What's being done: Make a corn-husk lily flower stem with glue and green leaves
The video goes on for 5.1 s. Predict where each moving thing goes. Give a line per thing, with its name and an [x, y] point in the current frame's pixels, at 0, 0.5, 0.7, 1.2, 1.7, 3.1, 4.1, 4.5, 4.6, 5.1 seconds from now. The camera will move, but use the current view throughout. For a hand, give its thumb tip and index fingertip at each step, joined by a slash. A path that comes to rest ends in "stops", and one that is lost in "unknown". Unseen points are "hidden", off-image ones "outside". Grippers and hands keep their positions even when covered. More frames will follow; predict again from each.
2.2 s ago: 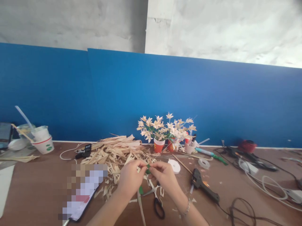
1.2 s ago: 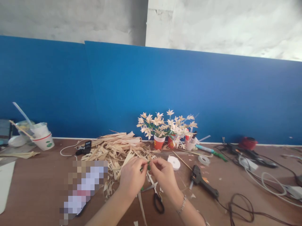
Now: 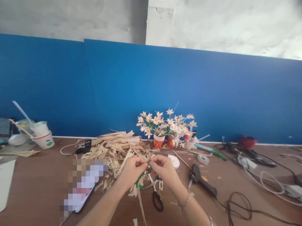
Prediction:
corn-husk lily stem with green leaves: [145, 171] [146, 172] [146, 172] [145, 172] [144, 174] [143, 165] [143, 161] [141, 160] [141, 160] [143, 165]
black-handled scissors: [155, 191] [155, 191] [155, 191] [155, 191] [155, 191] [161, 182] [160, 169] [155, 168] [154, 167] [150, 165]
left hand: [148, 164]/[150, 167] [149, 166]/[151, 168] [149, 165]/[151, 168] [148, 163]/[150, 164] [148, 162]/[148, 165] [139, 152]/[140, 153] [135, 150]/[137, 146] [133, 149]/[134, 146] [133, 149]/[134, 146] [138, 151]/[138, 148]
right hand: [148, 162]/[151, 165] [151, 164]/[152, 167] [151, 163]/[153, 166] [150, 161]/[147, 161] [152, 163]/[149, 159] [166, 188]/[160, 180] [159, 177]/[155, 168] [153, 176]/[150, 166] [152, 175]/[149, 165] [147, 174]/[145, 163]

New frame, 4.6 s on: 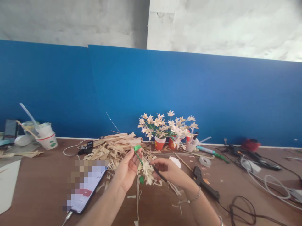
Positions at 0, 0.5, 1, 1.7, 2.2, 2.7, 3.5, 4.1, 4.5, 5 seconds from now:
corn-husk lily stem with green leaves: [142, 161] [144, 166] [147, 167] [146, 170] [146, 169] [149, 170] [151, 172] [157, 174] [154, 174] [151, 175]
black-handled scissors: [155, 168] [151, 166] [155, 168] [151, 165] [150, 166] [151, 167] [150, 168] [149, 171] stops
left hand: [135, 151]/[136, 147] [139, 152]/[139, 149] [140, 152]/[138, 153] [141, 153]/[141, 151] [141, 154]/[139, 154] [141, 155]/[140, 155] [142, 159]/[140, 161] [143, 160]/[144, 160] [142, 158]/[141, 157] [140, 161]/[137, 164]
right hand: [153, 177]/[150, 166] [148, 175]/[146, 164] [156, 175]/[150, 166] [149, 173]/[147, 165] [148, 177]/[147, 166] [152, 178]/[149, 169] [149, 180]/[148, 172] [152, 172]/[147, 176] [152, 176]/[145, 176] [152, 183]/[146, 179]

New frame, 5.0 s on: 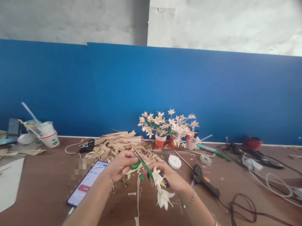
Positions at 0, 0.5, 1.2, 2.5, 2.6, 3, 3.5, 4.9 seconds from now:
corn-husk lily stem with green leaves: [151, 173] [148, 174] [152, 174] [143, 175] [143, 175] [146, 177] [145, 175] [142, 168]
black-handled scissors: [149, 169] [150, 171] [148, 168] [148, 168] [148, 168] [149, 167] [149, 167] [156, 159]
left hand: [140, 159]/[137, 162] [140, 160]/[138, 161] [141, 157]/[141, 157] [141, 158]/[142, 157] [141, 158]/[142, 157] [143, 161]/[144, 158] [142, 160]/[140, 159] [139, 158]/[138, 157]
right hand: [152, 181]/[146, 177] [150, 183]/[145, 176] [150, 182]/[144, 175] [149, 175]/[143, 166] [149, 175]/[143, 166] [150, 175]/[144, 168] [154, 176]/[145, 165] [153, 167]/[152, 156]

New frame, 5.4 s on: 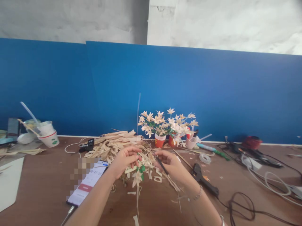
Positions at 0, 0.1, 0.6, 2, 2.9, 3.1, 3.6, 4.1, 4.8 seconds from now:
corn-husk lily stem with green leaves: [138, 168] [137, 168] [128, 176] [102, 167] [103, 164] [103, 163] [105, 161] [134, 154] [150, 148]
black-handled scissors: [158, 160] [159, 159] [163, 157] [149, 165] [148, 167] [147, 168] [154, 167] [159, 172] [155, 179]
left hand: [140, 157]/[140, 154] [142, 157]/[142, 157] [140, 162]/[140, 166] [139, 154]/[142, 154] [139, 155]/[140, 161] [139, 156]/[141, 161] [140, 158]/[145, 158] [160, 194]/[159, 195] [145, 159]/[146, 158]
right hand: [154, 163]/[153, 156] [156, 162]/[154, 155] [160, 161]/[158, 153] [141, 170]/[143, 164] [143, 172]/[143, 170] [144, 171]/[145, 173] [156, 172]/[156, 167] [156, 178]/[155, 177] [151, 159]/[151, 163]

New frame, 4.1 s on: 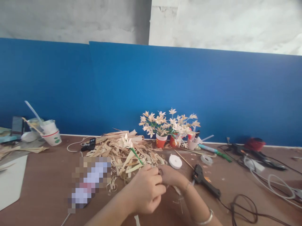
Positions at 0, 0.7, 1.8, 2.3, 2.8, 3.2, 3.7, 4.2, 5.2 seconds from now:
corn-husk lily stem with green leaves: [135, 154] [151, 148] [155, 161] [153, 159] [156, 157] [158, 157] [154, 160] [154, 159] [152, 163]
black-handled scissors: [160, 173] [156, 179] stops
left hand: [161, 194]/[160, 195] [146, 159]/[147, 158] [158, 164]/[153, 168] [153, 160]/[150, 165] [152, 160]/[151, 163] [153, 165]/[154, 162] [154, 161]/[151, 166] [139, 151]/[139, 146] [148, 162]/[151, 164]
right hand: [157, 178]/[155, 177] [152, 159]/[152, 164] [158, 155]/[159, 161] [159, 157]/[159, 163] [160, 155]/[160, 159] [160, 154]/[162, 160] [154, 159]/[154, 161] [155, 157]/[155, 158] [152, 159]/[153, 168]

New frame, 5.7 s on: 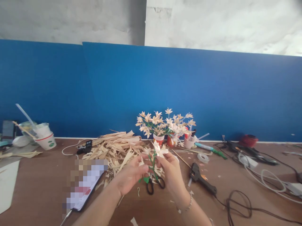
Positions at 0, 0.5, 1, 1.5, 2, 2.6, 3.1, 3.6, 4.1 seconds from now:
corn-husk lily stem with green leaves: [154, 159] [150, 160] [149, 160] [153, 160] [156, 159] [160, 154] [184, 99] [177, 121] [171, 108]
left hand: [150, 165]/[150, 157] [152, 161]/[150, 167] [150, 159]/[148, 167] [152, 161]/[149, 166] [154, 168]/[151, 164] [150, 161]/[147, 153] [137, 151]/[136, 147] stops
right hand: [155, 155]/[158, 158] [152, 158]/[152, 158] [156, 159]/[155, 152] [158, 158]/[158, 155] [160, 157]/[161, 153] [165, 152]/[165, 149] [190, 99]/[187, 101] [183, 120]/[180, 120] [175, 105]/[174, 109]

